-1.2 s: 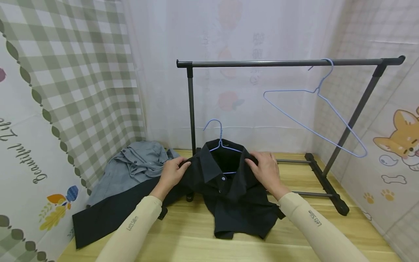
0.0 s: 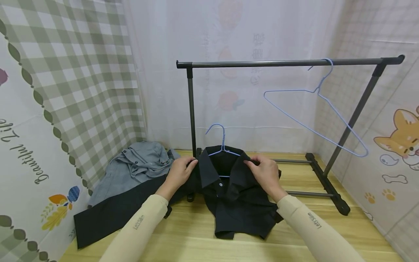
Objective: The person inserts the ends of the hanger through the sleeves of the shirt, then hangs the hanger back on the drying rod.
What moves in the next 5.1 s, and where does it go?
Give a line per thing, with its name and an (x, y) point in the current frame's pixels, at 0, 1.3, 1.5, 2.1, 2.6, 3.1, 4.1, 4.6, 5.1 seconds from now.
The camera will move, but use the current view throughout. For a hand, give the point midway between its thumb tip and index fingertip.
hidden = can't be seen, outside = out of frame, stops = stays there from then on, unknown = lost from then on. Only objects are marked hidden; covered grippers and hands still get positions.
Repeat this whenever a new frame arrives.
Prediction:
black button-up shirt: (227, 194) (227, 195) (226, 195) (228, 195) (226, 192) (229, 184) (233, 180) stops
blue wire hanger: (223, 158) (221, 161) (223, 160) (218, 165) (230, 156) (247, 146) (257, 144) (262, 142) (269, 140)
left hand: (201, 161) (199, 165) (197, 162) (185, 165) (182, 160) (183, 166) (183, 171) (185, 172) (188, 172)
right hand: (251, 163) (244, 169) (245, 167) (243, 172) (254, 163) (268, 156) (277, 157) (281, 156) (287, 155)

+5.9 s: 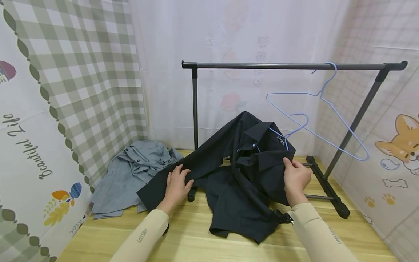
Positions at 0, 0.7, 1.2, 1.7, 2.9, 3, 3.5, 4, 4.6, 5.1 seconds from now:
black button-up shirt: (237, 177) (239, 177) (240, 177) (240, 177) (230, 178) (230, 178) (231, 178) (229, 175) (230, 181) (228, 180)
blue wire hanger: (278, 143) (282, 144) (280, 146) (280, 146) (286, 147) (287, 148) (288, 148) (290, 149) (287, 155) (284, 157)
left hand: (195, 177) (215, 187) (220, 192) (223, 194) (164, 170) (174, 175) (177, 195) (155, 167) (203, 224) (197, 213)
right hand: (293, 160) (297, 161) (294, 162) (294, 163) (301, 164) (300, 165) (302, 165) (303, 168) (299, 174) (295, 176)

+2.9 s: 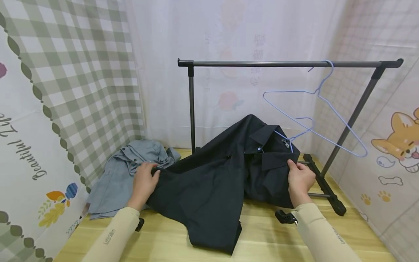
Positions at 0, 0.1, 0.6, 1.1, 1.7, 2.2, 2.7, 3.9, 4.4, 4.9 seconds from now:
blue wire hanger: (283, 146) (284, 146) (285, 146) (287, 147) (284, 154) (281, 155) (280, 151) (281, 155) stops
left hand: (161, 169) (172, 174) (174, 194) (152, 166) (201, 223) (195, 212) (177, 184) (163, 177) (171, 205) (157, 188)
right hand: (298, 162) (297, 163) (299, 164) (300, 166) (296, 172) (292, 174) (290, 170) (291, 173) stops

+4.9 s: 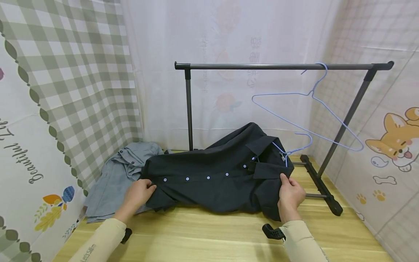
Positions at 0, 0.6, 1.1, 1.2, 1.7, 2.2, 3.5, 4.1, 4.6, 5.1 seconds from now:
blue wire hanger: (279, 157) (281, 157) (280, 157) (280, 157) (279, 156) (276, 156) (269, 151) stops
left hand: (155, 191) (135, 163) (144, 172) (154, 175) (205, 203) (193, 184) (208, 190) (229, 201) (223, 187) (214, 177)
right hand: (287, 177) (290, 176) (290, 176) (289, 176) (288, 175) (285, 175) (278, 168) (277, 168) (279, 169) (275, 167)

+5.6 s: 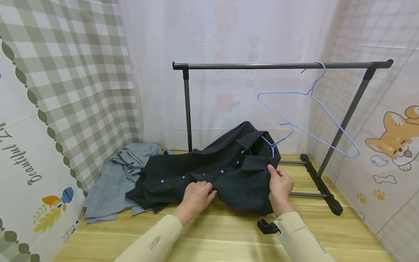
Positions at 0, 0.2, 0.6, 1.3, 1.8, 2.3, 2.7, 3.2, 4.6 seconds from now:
left hand: (216, 194) (220, 200) (224, 206) (229, 201) (222, 179) (223, 197) (222, 214) (218, 200) (203, 212)

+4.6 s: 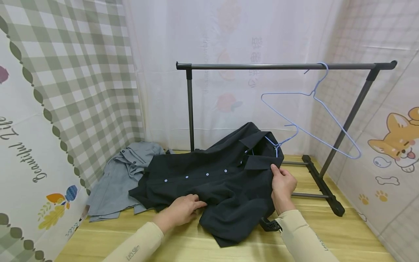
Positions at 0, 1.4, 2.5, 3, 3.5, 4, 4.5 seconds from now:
black button-up shirt: (219, 180) (219, 181) (219, 180) (217, 181) (211, 181) (212, 183) (210, 185)
blue wire hanger: (270, 150) (271, 152) (275, 153) (276, 155) (279, 155) (277, 154) (271, 156)
left hand: (205, 211) (207, 221) (191, 198) (162, 200) (132, 190) (137, 187) (162, 172)
right hand: (279, 167) (279, 169) (283, 169) (282, 170) (285, 170) (283, 171) (277, 175)

